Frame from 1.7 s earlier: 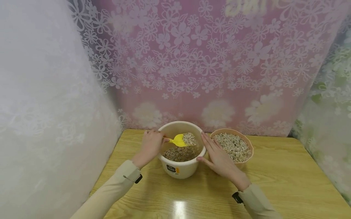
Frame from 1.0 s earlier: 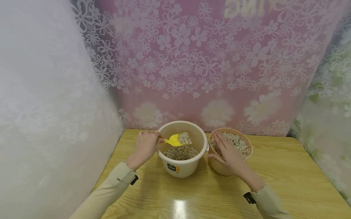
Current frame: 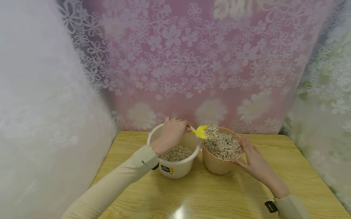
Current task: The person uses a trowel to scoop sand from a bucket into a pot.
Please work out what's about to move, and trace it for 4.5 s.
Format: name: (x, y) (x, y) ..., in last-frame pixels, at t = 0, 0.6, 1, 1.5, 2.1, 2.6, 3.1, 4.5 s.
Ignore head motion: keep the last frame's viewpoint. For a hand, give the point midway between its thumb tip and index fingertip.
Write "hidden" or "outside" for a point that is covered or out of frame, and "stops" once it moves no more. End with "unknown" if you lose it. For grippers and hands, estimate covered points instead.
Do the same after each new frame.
yellow plastic trowel: (200, 132) (217, 140) (218, 142) (212, 133) (205, 123) (178, 124) (165, 147) (170, 147)
left hand: (195, 130) (213, 137) (215, 137) unknown
right hand: (240, 148) (239, 149) (239, 148) (239, 148) (239, 148) (236, 146) (203, 143) (194, 146)

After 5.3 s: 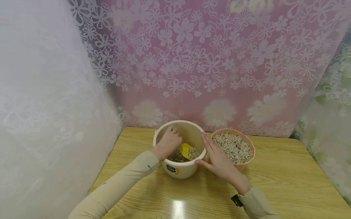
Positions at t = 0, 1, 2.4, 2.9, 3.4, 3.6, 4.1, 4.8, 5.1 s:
yellow plastic trowel: (185, 149) (179, 141) (188, 131) (216, 133) (227, 139) (230, 139) (226, 143) (219, 141) (218, 128)
left hand: (180, 141) (175, 139) (181, 131) (208, 130) (225, 132) (229, 130) (227, 131) (215, 130) (209, 125)
right hand: (202, 148) (203, 148) (247, 149) stops

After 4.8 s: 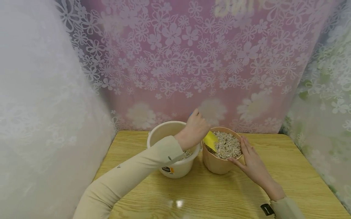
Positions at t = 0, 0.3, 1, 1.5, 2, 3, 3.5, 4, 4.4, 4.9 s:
yellow plastic trowel: (210, 139) (208, 127) (171, 134) (161, 151) (167, 150) (178, 149) (174, 139) (170, 140) (171, 136) (179, 132)
left hand: (205, 128) (199, 124) (166, 131) (160, 141) unknown
right hand: (239, 147) (238, 147) (226, 146) (196, 145) (195, 146) (195, 146) (195, 146) (196, 146) (207, 143) (239, 143)

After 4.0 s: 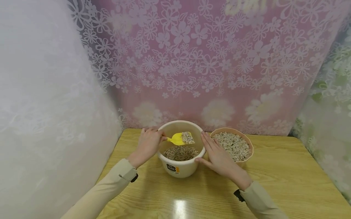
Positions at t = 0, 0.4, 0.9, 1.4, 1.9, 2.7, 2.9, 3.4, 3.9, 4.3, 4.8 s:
yellow plastic trowel: (177, 139) (178, 136) (186, 132) (212, 128) (222, 135) (223, 134) (220, 135) (211, 129) (195, 130) (183, 131) (180, 138)
left hand: (171, 138) (171, 135) (180, 131) (205, 125) (218, 132) (218, 129) (216, 129) (203, 125) unknown
right hand: (202, 146) (214, 144) (247, 145) (247, 149) unknown

